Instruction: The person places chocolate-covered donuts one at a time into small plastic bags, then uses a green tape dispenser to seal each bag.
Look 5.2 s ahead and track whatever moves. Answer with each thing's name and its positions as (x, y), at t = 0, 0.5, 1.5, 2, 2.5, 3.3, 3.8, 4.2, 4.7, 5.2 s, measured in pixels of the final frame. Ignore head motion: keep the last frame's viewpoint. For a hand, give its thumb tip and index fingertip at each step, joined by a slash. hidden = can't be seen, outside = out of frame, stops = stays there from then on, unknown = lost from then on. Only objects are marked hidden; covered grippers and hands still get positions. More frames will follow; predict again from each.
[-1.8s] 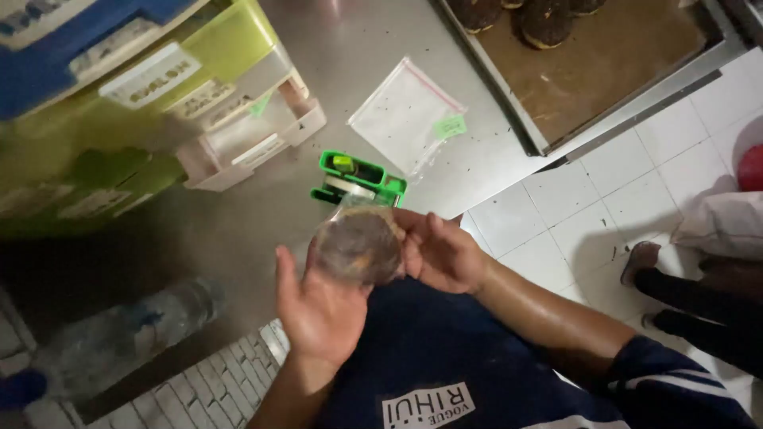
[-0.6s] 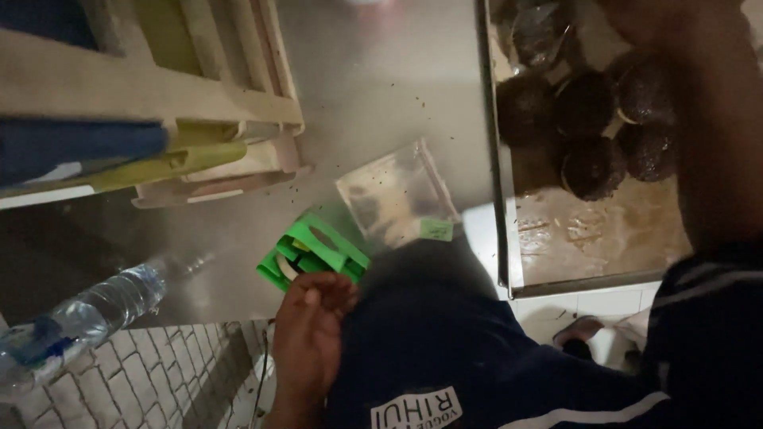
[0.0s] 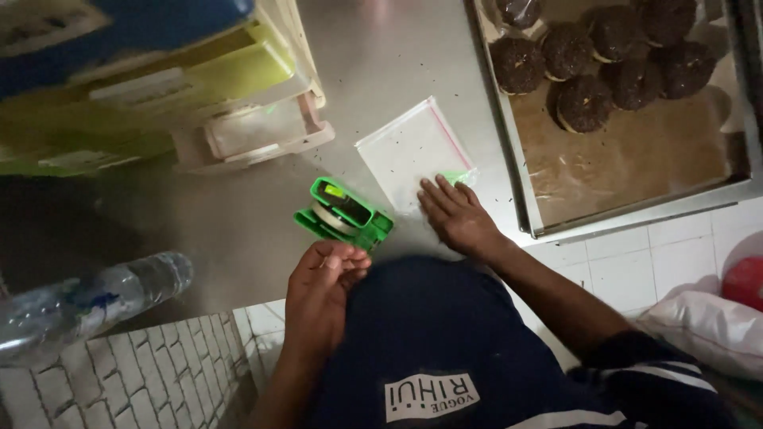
small clear plastic bag: (416, 155) (413, 177) (464, 192) (506, 223) (471, 235) (348, 312) (324, 326) (342, 298) (415, 255) (426, 220)
left hand: (336, 257)/(348, 254) (410, 268)/(413, 261) (455, 208)/(452, 188) (472, 191)/(463, 191) (461, 209)/(416, 169) (337, 306)/(276, 230) (311, 304)/(279, 227) (298, 282)/(296, 274) (325, 190)/(387, 187) (366, 180)/(385, 161)
right hand: (437, 221)/(421, 194) (436, 186)/(431, 181) (463, 208)/(466, 206) (514, 181)/(520, 185) (485, 203)/(480, 197) (382, 315)/(370, 271) (346, 341)/(343, 278) (363, 351)/(375, 287) (409, 309)/(461, 247) (595, 158)/(586, 149)

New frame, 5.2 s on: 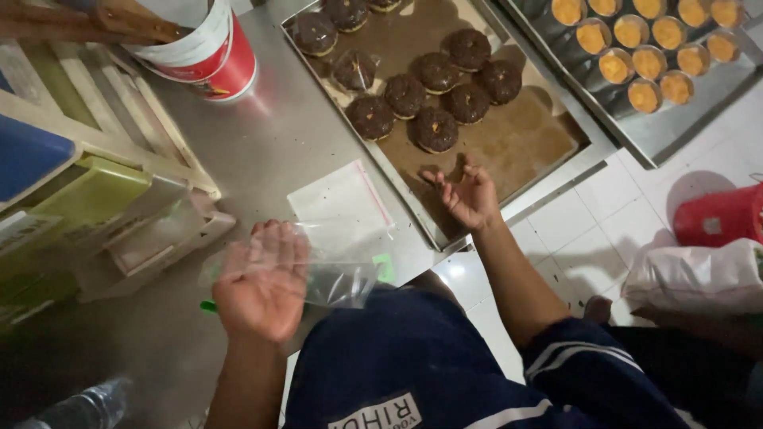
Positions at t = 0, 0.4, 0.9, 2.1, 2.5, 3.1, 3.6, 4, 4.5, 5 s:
chocolate donut: (435, 130) (436, 130) (412, 220) (198, 311) (180, 307) (269, 365) (273, 295) (262, 281) (258, 284) (255, 297)
small clear plastic bag: (312, 265) (303, 277) (271, 292) (206, 325) (185, 313) (275, 357) (279, 299) (260, 278) (256, 282) (252, 284)
left hand: (246, 247)/(260, 226) (227, 263)/(247, 243) (197, 282)/(212, 266) (118, 338)/(156, 285) (88, 370)/(132, 287) (218, 337)/(254, 315) (199, 296)/(216, 264) (204, 291)/(195, 266) (196, 296)/(186, 275) (234, 301)/(235, 274)
right hand: (461, 166)/(453, 161) (455, 144)/(452, 145) (462, 242)/(439, 213) (248, 320)/(244, 297) (246, 301)/(239, 294) (279, 206)/(278, 215) (292, 242)/(258, 261) (301, 220)/(265, 231) (295, 218)/(260, 236) (272, 231)/(247, 249)

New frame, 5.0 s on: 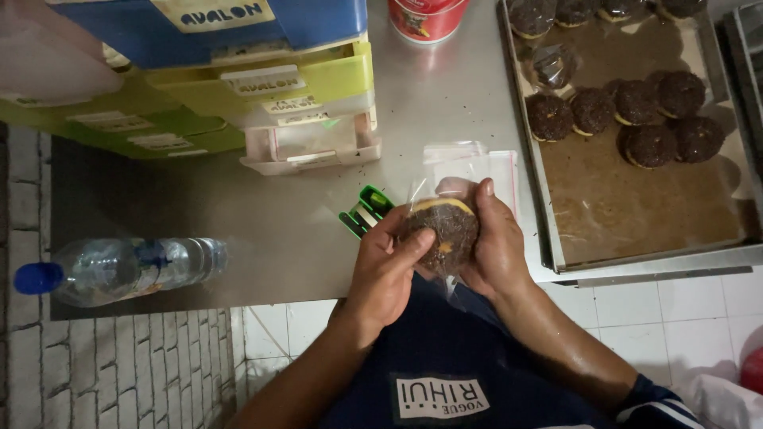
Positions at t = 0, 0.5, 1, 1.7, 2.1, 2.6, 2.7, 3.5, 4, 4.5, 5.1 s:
chocolate donut: (441, 234) (431, 234) (438, 280) (425, 258) (435, 269) (428, 273) (426, 278) (332, 281) (311, 310) (332, 391) (365, 386)
small clear plastic bag: (444, 220) (432, 220) (445, 268) (429, 252) (438, 260) (426, 269) (424, 274) (334, 285) (313, 310) (338, 386) (368, 380)
left hand: (432, 228)/(431, 205) (435, 238)/(426, 206) (436, 271)/(441, 250) (429, 254)/(429, 227) (445, 262)/(441, 232) (423, 245)/(425, 236) (424, 249)/(425, 240) (295, 263)/(323, 257) (262, 274)/(302, 275) outside/(316, 407) outside/(367, 408)
right hand: (489, 183)/(443, 187) (472, 238)/(458, 179) (472, 181)/(476, 208) (461, 245)/(443, 208) (458, 229)/(454, 234) (448, 225)/(429, 225) (445, 233)/(428, 227) (431, 233)/(431, 223) (422, 261)/(423, 267) (436, 277)/(448, 299) (391, 368)/(411, 354)

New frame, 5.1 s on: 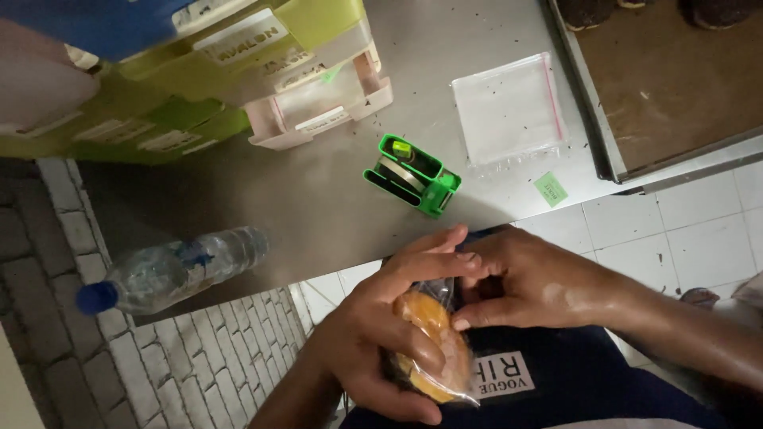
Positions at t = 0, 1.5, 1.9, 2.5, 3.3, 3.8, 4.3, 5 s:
chocolate donut: (430, 343) outside outside stops
small clear plastic bag: (433, 337) outside outside stops
small clear plastic bag: (508, 111) (508, 111) (508, 111) (508, 111) (498, 105) (507, 115) (502, 193) (457, 185)
left hand: (437, 420)/(439, 374) (418, 219)/(420, 217) (415, 193)/(418, 191) (459, 226)/(462, 212) (439, 252)/(442, 237) (446, 246)/(440, 225) (474, 215)/(466, 170) (436, 195)/(398, 155)
right hand: (455, 325)/(474, 307) outside outside (502, 162)/(494, 150) (506, 149)/(502, 142) (522, 149)/(521, 153) (517, 127)/(516, 124) (472, 155)/(477, 161)

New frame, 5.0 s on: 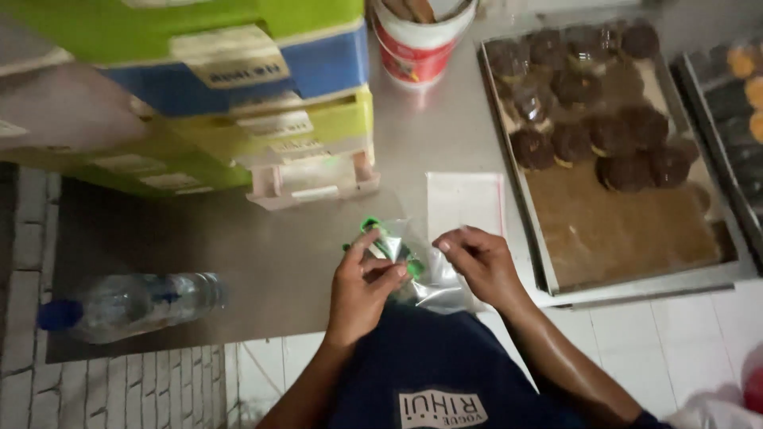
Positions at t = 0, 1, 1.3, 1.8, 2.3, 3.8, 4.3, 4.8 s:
chocolate donut: (625, 170) (625, 170) (625, 170) (625, 170) (625, 170) (618, 185) (499, 274) (438, 291)
small clear plastic bag: (423, 265) (472, 221) (470, 226) (441, 238) (444, 258) (383, 264) (395, 274) (428, 294)
left hand: (405, 270)/(378, 231) (406, 277)/(397, 250) (409, 278)/(400, 241) (350, 227)/(392, 222) (391, 213)/(407, 201) (338, 245)/(345, 237) (363, 240)/(373, 234) (360, 267)/(386, 254)
right hand: (439, 242)/(442, 248) (485, 273)/(494, 191) (482, 268)/(513, 188) (449, 276)/(480, 222) (479, 291)/(468, 275) (648, 201)/(626, 193) (562, 267)/(511, 258) (503, 271)/(455, 278)

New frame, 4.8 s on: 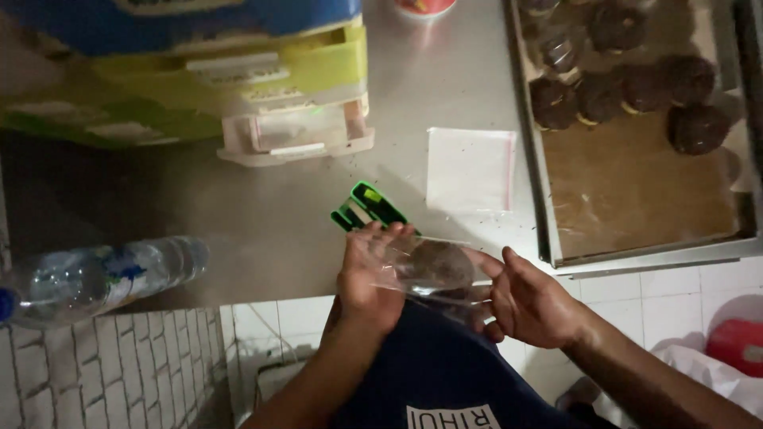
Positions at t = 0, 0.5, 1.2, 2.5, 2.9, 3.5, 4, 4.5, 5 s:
chocolate donut: (435, 269) (359, 247) (349, 236) (435, 270) (448, 278) (457, 281) (454, 284) (434, 283) (434, 302)
small clear plastic bag: (423, 272) (370, 261) (368, 236) (437, 256) (447, 258) (449, 267) (454, 264) (440, 263) (434, 285)
left hand: (349, 236)/(378, 222) (301, 234)/(334, 204) (274, 245)/(343, 208) (379, 238)/(376, 228) (409, 240)/(393, 213) (403, 251)/(395, 231) (447, 277)/(449, 262) (439, 287)/(424, 241) (437, 297)/(428, 256)
right hand: (509, 250)/(453, 252) (418, 288)/(400, 246) (428, 253)/(420, 269) (479, 230)/(449, 210) (491, 246)/(464, 214) (499, 239)/(461, 223) (486, 233)/(449, 227) (481, 309)/(479, 226) (469, 263)/(461, 276)

